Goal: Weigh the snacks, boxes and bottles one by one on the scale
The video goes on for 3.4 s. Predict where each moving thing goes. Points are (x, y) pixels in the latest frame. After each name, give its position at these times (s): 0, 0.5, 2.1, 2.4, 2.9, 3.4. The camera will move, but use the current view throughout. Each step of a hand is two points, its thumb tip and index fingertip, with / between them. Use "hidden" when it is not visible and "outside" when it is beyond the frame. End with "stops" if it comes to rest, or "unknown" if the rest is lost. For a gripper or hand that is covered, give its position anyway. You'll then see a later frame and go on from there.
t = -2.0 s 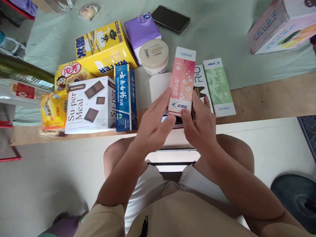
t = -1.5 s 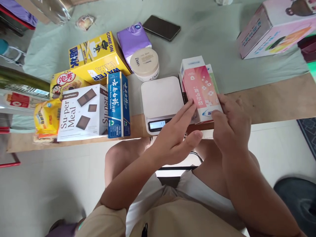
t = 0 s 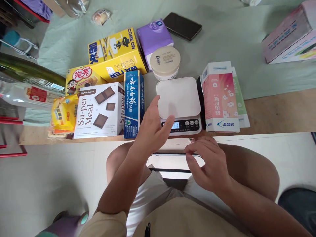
blue toothpaste box: (133, 104) (133, 104) (132, 92) (132, 97) (137, 101) (188, 82)
right hand: (190, 152)/(189, 155) (213, 122)/(220, 107) (143, 139)/(121, 130) (145, 141)/(129, 125) (136, 162)/(125, 135) unknown

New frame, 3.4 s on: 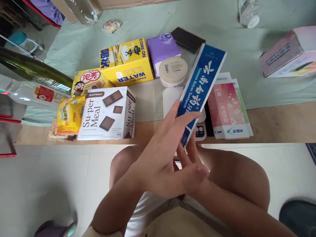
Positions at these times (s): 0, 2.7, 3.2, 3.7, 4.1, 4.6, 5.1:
blue toothpaste box: (199, 91) (304, 84) (254, 96) (243, 91) (244, 92) (247, 89) (247, 89)
white Super Meal chocolate box: (105, 113) (105, 113) (105, 113) (105, 113) (105, 113) (105, 113) (116, 115)
left hand: (215, 168)/(203, 112) (261, 135)/(236, 100) (236, 128)/(223, 103) (246, 130)/(230, 102) (237, 130)/(224, 105) (202, 124)/(208, 128) (94, 113)/(95, 108)

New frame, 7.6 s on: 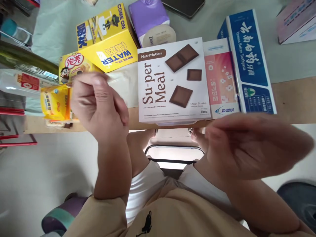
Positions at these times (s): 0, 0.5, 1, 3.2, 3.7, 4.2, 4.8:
white Super Meal chocolate box: (173, 81) (173, 81) (173, 81) hidden (284, 70) (296, 76) (296, 76)
left hand: (105, 76)/(98, 80) (104, 73)/(102, 80) (122, 79)/(121, 79) (288, 146)/(266, 119) (281, 137)/(259, 116) (102, 120)/(119, 131) (14, 122)/(19, 120)

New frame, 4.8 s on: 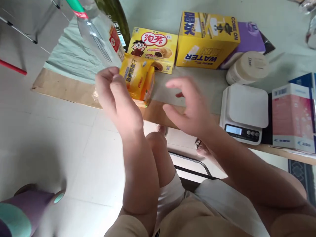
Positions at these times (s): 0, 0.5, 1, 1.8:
yellow soap packet: (134, 74) (139, 73) (245, 95) (292, 105)
left hand: (115, 75)/(124, 76) (114, 73)/(118, 72) (243, 91)/(253, 94) (251, 102)/(252, 105)
right hand: (168, 105)/(164, 89) (138, 102)/(137, 62) (234, 115)/(248, 83) (311, 128)/outside

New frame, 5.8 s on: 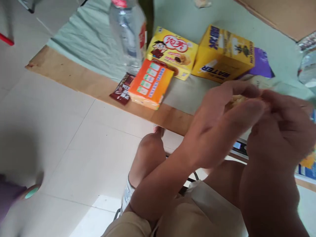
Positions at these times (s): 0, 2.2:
clear-wrapped pastry snack: (238, 103) outside
left hand: (271, 81)/(267, 105) outside
right hand: (255, 112)/(262, 91) outside

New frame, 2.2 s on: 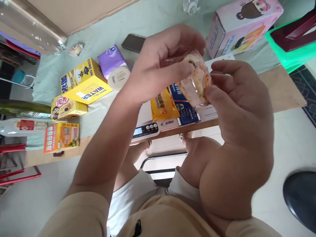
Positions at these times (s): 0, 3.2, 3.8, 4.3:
clear-wrapped pastry snack: (195, 80) (186, 93) stops
brown cocoa biscuit packet: (59, 154) hidden (130, 118) (142, 109)
right hand: (203, 90)/(207, 69) (113, 161)/(107, 165) (132, 146)/(117, 145) (125, 157)/(117, 164)

